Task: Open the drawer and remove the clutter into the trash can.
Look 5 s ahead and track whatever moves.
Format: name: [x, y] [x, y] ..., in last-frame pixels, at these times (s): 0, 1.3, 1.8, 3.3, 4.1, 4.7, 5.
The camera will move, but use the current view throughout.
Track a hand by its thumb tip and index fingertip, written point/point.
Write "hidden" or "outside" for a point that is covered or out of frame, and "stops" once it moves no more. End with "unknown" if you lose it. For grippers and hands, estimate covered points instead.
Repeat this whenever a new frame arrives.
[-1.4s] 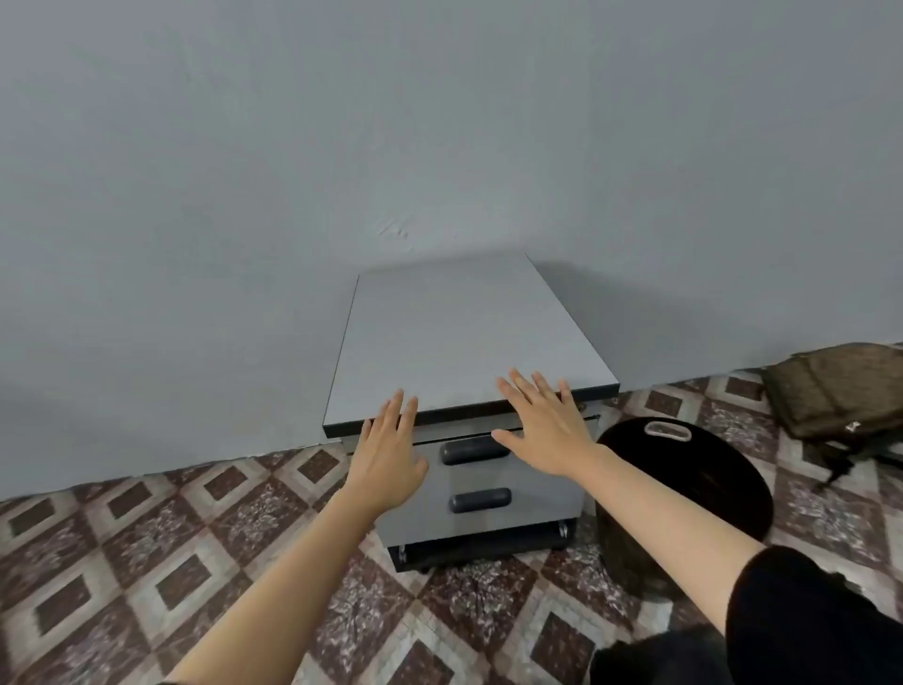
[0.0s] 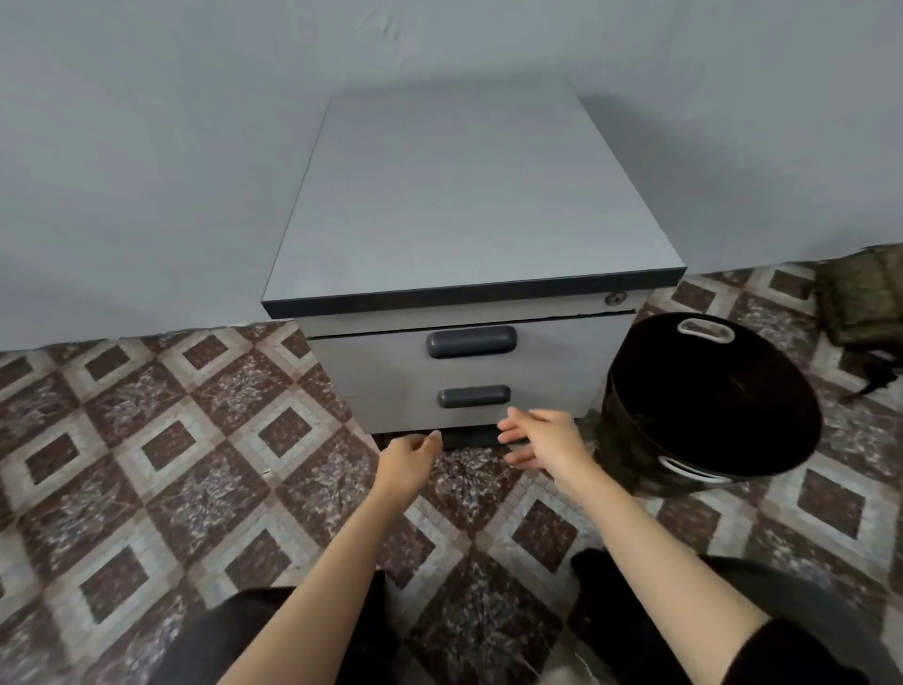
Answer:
grey lower cabinet drawer: [473, 401] [476, 423] [475, 430] [488, 556] stops
stack of white and lavender packaging: hidden [474, 400] [474, 400] [474, 400] [474, 400] [482, 503] [489, 471]
left hand: [434, 428]/[443, 452] [441, 410]/[468, 443] [429, 459]/[416, 407] [464, 485]/[460, 484] [439, 473]/[425, 439] [437, 477]/[427, 469] [420, 452]/[417, 457]
right hand: [509, 407]/[499, 430] [500, 407]/[495, 435] [497, 438]/[496, 397] [524, 491]/[515, 491] [506, 499]/[508, 431] [495, 474]/[508, 463] [516, 451]/[524, 440]

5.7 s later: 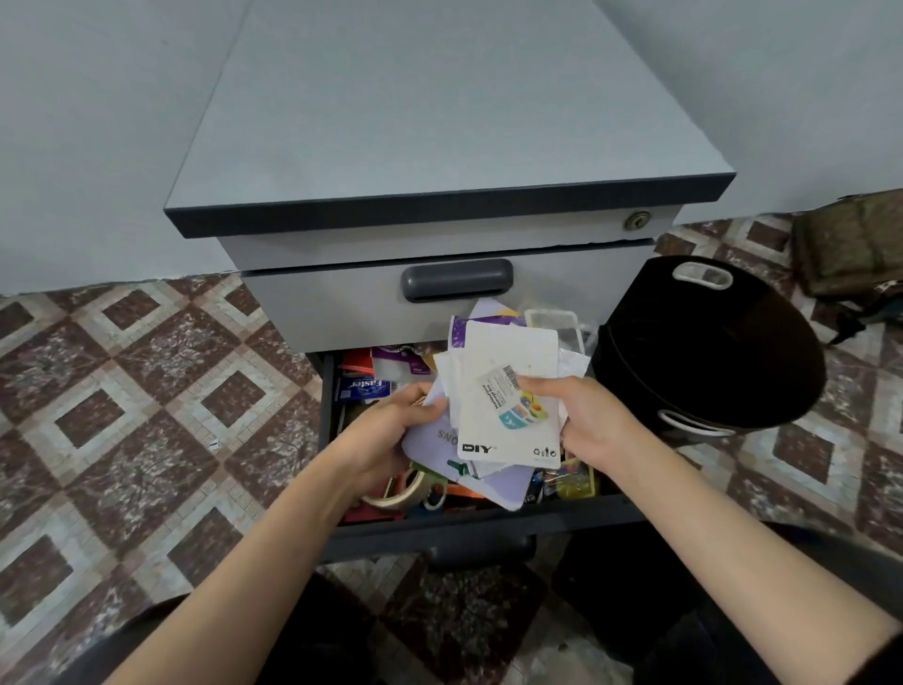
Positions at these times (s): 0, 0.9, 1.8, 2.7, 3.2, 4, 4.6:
stack of white and lavender packaging: [501, 403] [481, 426] [470, 420] [491, 416] [655, 385] [738, 334] [708, 385]
left hand: [448, 403]/[459, 400] [465, 421]/[468, 398] [450, 406]/[457, 384] [481, 402]/[478, 380] [626, 372]/[618, 357] [714, 332]/[700, 304] [658, 358]/[618, 316]
right hand: [510, 385]/[504, 368] [536, 334]/[533, 343] [482, 384]/[486, 385] [496, 390]/[529, 353] [675, 364]/[684, 331] [771, 321]/[774, 317] [728, 339]/[739, 332]

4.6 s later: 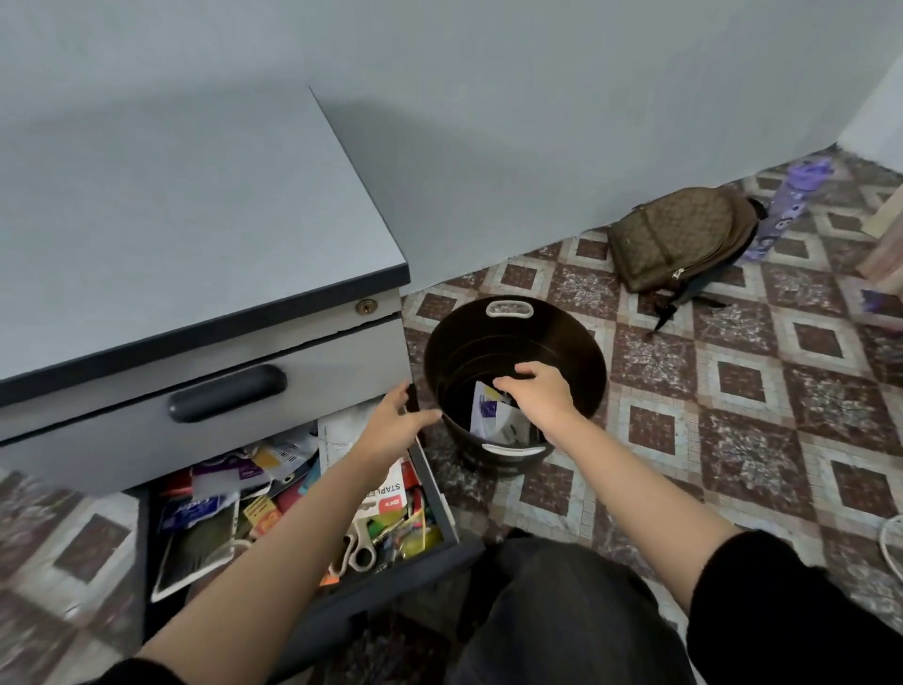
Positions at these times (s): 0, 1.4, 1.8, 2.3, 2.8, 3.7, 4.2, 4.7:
grey lower cabinet drawer: [322, 617] [321, 619] [322, 654] outside outside stops
purple and white blister pack: [226, 473] [226, 473] [226, 473] [226, 473] [226, 473] [240, 504] [256, 531] [311, 534]
left hand: [438, 409]/[410, 376] [273, 641]/[281, 620] outside/[282, 655] outside [218, 623]/[224, 609] [218, 525]/[218, 503] [222, 546]/[206, 566] [267, 593]/[258, 534]
right hand: [495, 375]/[514, 363] [294, 636]/[297, 606] [307, 682]/[300, 648] outside [288, 624]/[286, 616] [292, 569]/[290, 562] [278, 514]/[305, 531] [292, 511]/[308, 495]

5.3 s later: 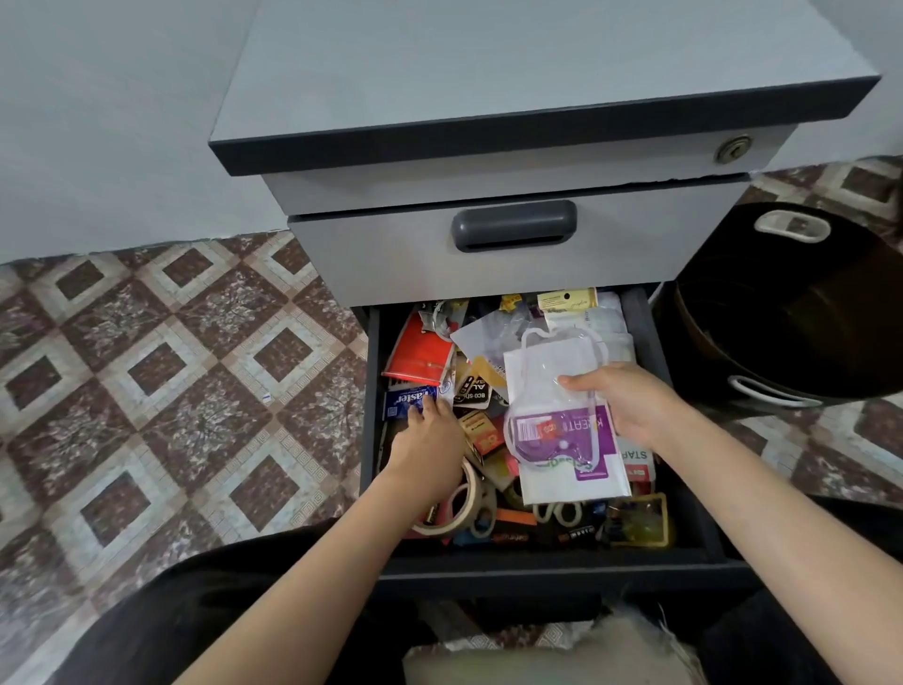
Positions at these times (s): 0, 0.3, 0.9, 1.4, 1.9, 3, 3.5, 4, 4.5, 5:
purple and white blister pack: [560, 419] [565, 426] [562, 431] [560, 435] [557, 423] [781, 402] [835, 361] [812, 360] hidden hidden
blue and clear Faster value pack: [415, 407] [428, 382] [494, 472] [490, 460] [496, 435] [700, 330] [744, 310] [718, 340] stops
left hand: [432, 448]/[436, 391] [444, 408]/[446, 377] [509, 428]/[493, 417] [475, 434]/[449, 432] [474, 395]/[469, 384] [775, 318]/[749, 286] [833, 303]/[820, 298] [783, 251]/[727, 239] [648, 298]/[623, 287] [451, 404]/[451, 394]
right hand: [551, 385]/[554, 378] [552, 387]/[556, 382] [554, 393]/[561, 387] [552, 398]/[556, 385] [546, 380]/[537, 362] [835, 334]/[839, 301] outside outside [791, 279]/[768, 268] [559, 382]/[550, 381]

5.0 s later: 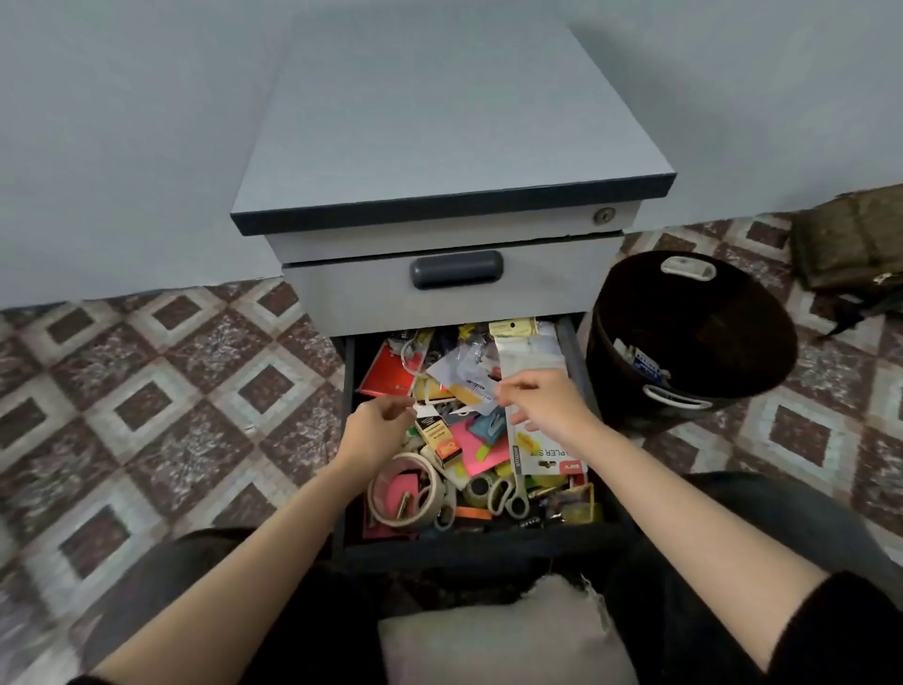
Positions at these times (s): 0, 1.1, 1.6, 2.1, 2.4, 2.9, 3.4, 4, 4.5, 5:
white stapler set packaging: [539, 417] [511, 424] [518, 434] [513, 428] [484, 413] [491, 401] [532, 400] [532, 410] [528, 425] [512, 420]
small tan and orange box: [440, 439] [440, 439] [440, 439] [440, 439] [440, 439] [440, 439] [440, 439] [430, 430] [423, 425] [446, 417]
left hand: [412, 410]/[414, 404] [462, 425]/[462, 414] [460, 427]/[456, 412] [463, 421]/[460, 416] [476, 370]/[478, 379] [470, 386]/[484, 395] [408, 443]/[406, 443] [463, 462]/[454, 432] [423, 421]/[384, 392] [463, 435]/[438, 390]
right hand: [495, 386]/[490, 388] [493, 446]/[495, 408] [499, 434]/[547, 406] [488, 421]/[523, 393] [456, 407]/[478, 369] [476, 370]/[483, 355] [514, 381]/[508, 361] [521, 389]/[513, 375] [516, 400]/[507, 387] [511, 397]/[499, 381]

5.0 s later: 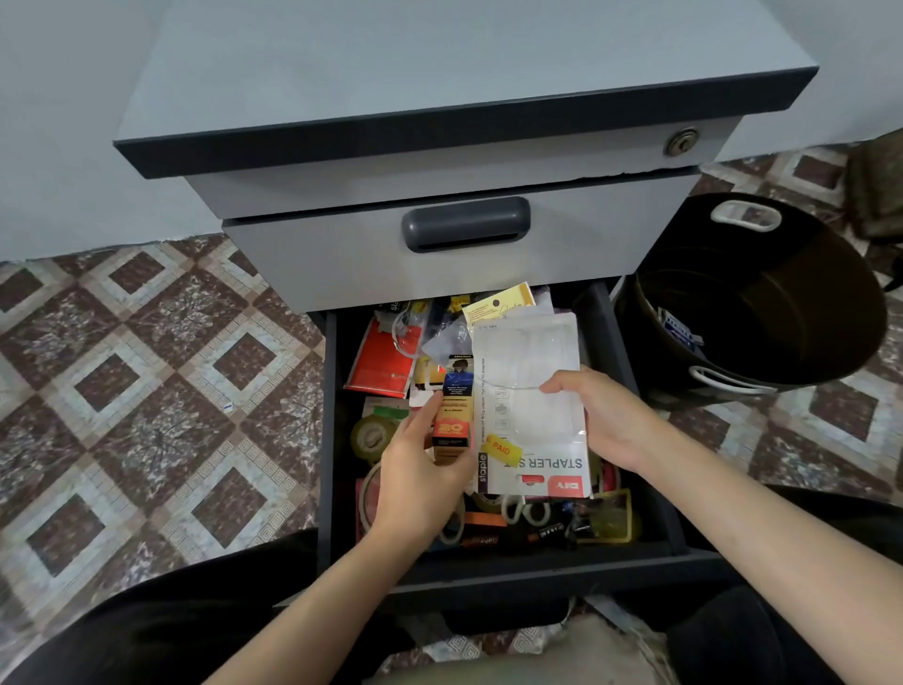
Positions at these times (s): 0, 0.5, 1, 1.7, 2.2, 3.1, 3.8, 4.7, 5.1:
white stapler set packaging: [529, 407] [517, 416] [515, 400] [506, 392] [646, 323] [692, 333] stops
small tan and orange box: [453, 418] [449, 452] [450, 435] hidden hidden hidden hidden hidden hidden
flat red package: [382, 357] [382, 357] [382, 357] [382, 357] [382, 357] [382, 357] [382, 357] [380, 360] [387, 381]
left hand: [476, 442]/[442, 382] [455, 410]/[444, 411] [453, 407]/[482, 402] [505, 410]/[453, 336] [701, 337]/[642, 235] [734, 292]/[696, 228] [483, 377]/[460, 312] [430, 418]/[393, 358] [419, 440]/[403, 396]
right hand: [535, 390]/[518, 367] [525, 398]/[505, 379] [528, 382]/[504, 367] [540, 382]/[554, 322] [784, 331]/[825, 257] [869, 278]/outside [628, 314]/[641, 279] [490, 399]/[493, 345] [502, 436]/[491, 373]

